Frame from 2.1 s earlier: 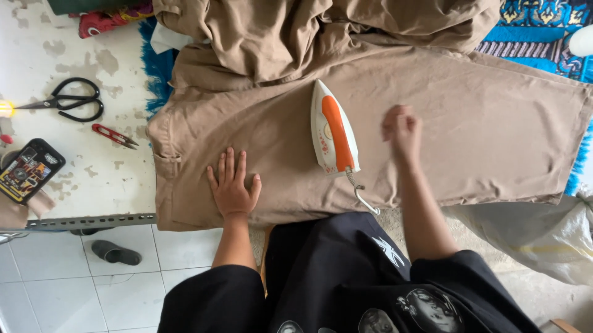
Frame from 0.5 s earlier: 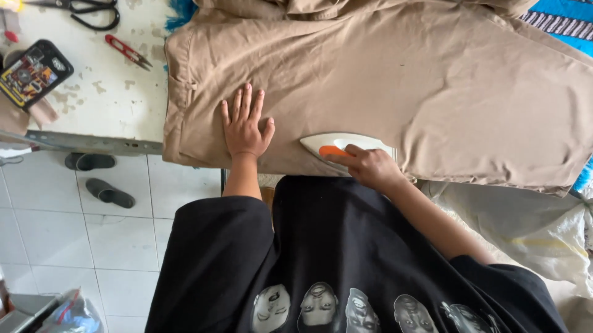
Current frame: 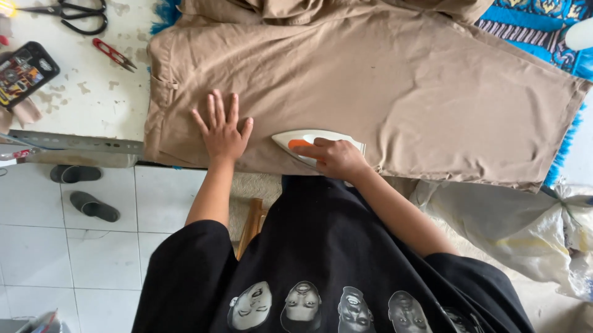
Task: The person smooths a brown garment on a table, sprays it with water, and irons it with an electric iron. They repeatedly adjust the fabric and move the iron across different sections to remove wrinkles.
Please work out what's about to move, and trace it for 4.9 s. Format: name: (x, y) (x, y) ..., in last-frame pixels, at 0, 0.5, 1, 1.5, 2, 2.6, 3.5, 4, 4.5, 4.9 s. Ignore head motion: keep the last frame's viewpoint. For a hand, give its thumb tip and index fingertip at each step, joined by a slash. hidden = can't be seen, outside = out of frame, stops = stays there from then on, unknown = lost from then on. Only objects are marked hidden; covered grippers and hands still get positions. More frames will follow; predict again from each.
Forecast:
white and orange electric iron: (319, 150) (319, 150) (319, 150) (346, 160) (320, 146) (313, 145) (315, 144) (347, 107) (458, 128) (408, 132)
left hand: (250, 120)/(234, 95) (259, 139)/(232, 95) (260, 139)/(232, 96) (259, 141)/(233, 98) (244, 121)/(233, 98) (246, 121)/(233, 98) (247, 120)/(233, 97) (245, 120)/(232, 97) (243, 120)/(233, 93) (304, 151)/(297, 125)
right hand: (322, 159)/(294, 150) (318, 156)/(295, 150) (319, 155)/(295, 146) (354, 165)/(329, 157) (327, 156)/(302, 141) (320, 155)/(293, 142) (319, 154)/(294, 140) (356, 109)/(342, 85) (472, 134)/(477, 102) (418, 142)/(425, 106)

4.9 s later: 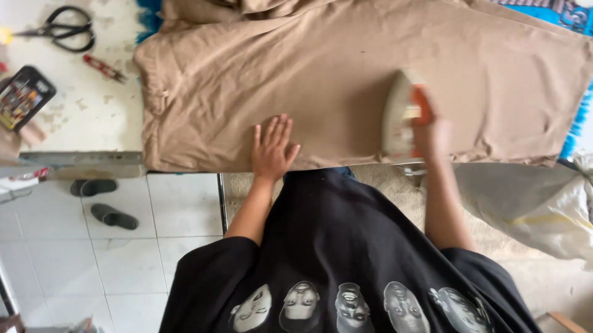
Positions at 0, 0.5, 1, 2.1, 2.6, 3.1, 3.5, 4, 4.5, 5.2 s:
white and orange electric iron: (406, 116) (444, 117) (505, 115) (564, 84) (389, 132) (550, 147) (439, 127) (267, 85) (278, 136) (268, 128)
brown trousers: (341, 76) (341, 76) (341, 76) (341, 76) (341, 76) (341, 76) (339, 81) (344, 81) (341, 82) (324, 79)
left hand: (300, 146)/(291, 120) (283, 139)/(265, 115) (286, 125)/(266, 101) (304, 103)/(288, 78) (304, 106)/(288, 79) (272, 133)/(258, 111) (175, 165)/(181, 166) (185, 170)/(189, 174) (189, 188)/(194, 189) (138, 168)/(158, 159)
right hand: (417, 125)/(421, 86) (453, 129)/(466, 97) (526, 113)/(533, 111) (582, 87)/(590, 83) (389, 146)/(393, 138) (560, 150)/(568, 143) (445, 134)/(445, 116) (267, 84)/(263, 69) (281, 146)/(281, 134) (271, 140)/(268, 130)

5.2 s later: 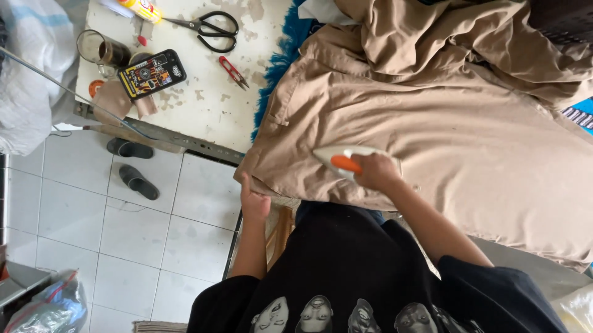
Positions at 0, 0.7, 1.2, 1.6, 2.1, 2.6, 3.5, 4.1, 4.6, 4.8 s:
white and orange electric iron: (355, 163) (351, 170) (353, 123) (330, 172) (338, 109) (349, 176) (480, 196) (364, 172) (464, 189) (536, 234)
brown trousers: (422, 139) (427, 139) (423, 139) (408, 137) (408, 129) (420, 146) (449, 155) (438, 146) (438, 150) (450, 150)
left hand: (240, 166)/(250, 160) (284, 68)/(276, 65) (279, 144)/(258, 137) (256, 157)/(247, 159) (250, 167)/(243, 167) (244, 172)/(237, 175) (364, 205)/(346, 193) (357, 207)/(342, 194) (350, 208)/(340, 197) (357, 201)/(357, 197)
right hand: (356, 175)/(353, 164) (348, 182)/(349, 173) (356, 128)/(362, 120) (326, 183)/(325, 173) (336, 117)/(339, 102) (350, 186)/(348, 174) (505, 221)/(508, 216) (373, 183)/(369, 178) (479, 206)/(484, 190) (555, 246)/(556, 240)

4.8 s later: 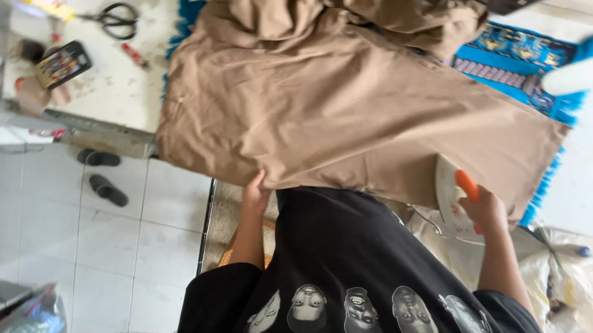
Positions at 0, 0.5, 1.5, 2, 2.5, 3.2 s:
white and orange electric iron: (460, 196) outside outside outside hidden hidden
brown trousers: (338, 109) (365, 111) (361, 117) (346, 118) (308, 124) (302, 182)
left hand: (262, 171)/(266, 169) (240, 169)/(244, 145) (229, 162)/(234, 142) (203, 147)/(215, 146) (102, 137)/(111, 125) (181, 229)/(178, 227)
right hand: (464, 200)/(468, 196) outside (591, 249)/(579, 241) (476, 204)/(469, 214) (547, 229)/(561, 224) (439, 295)/(431, 287)

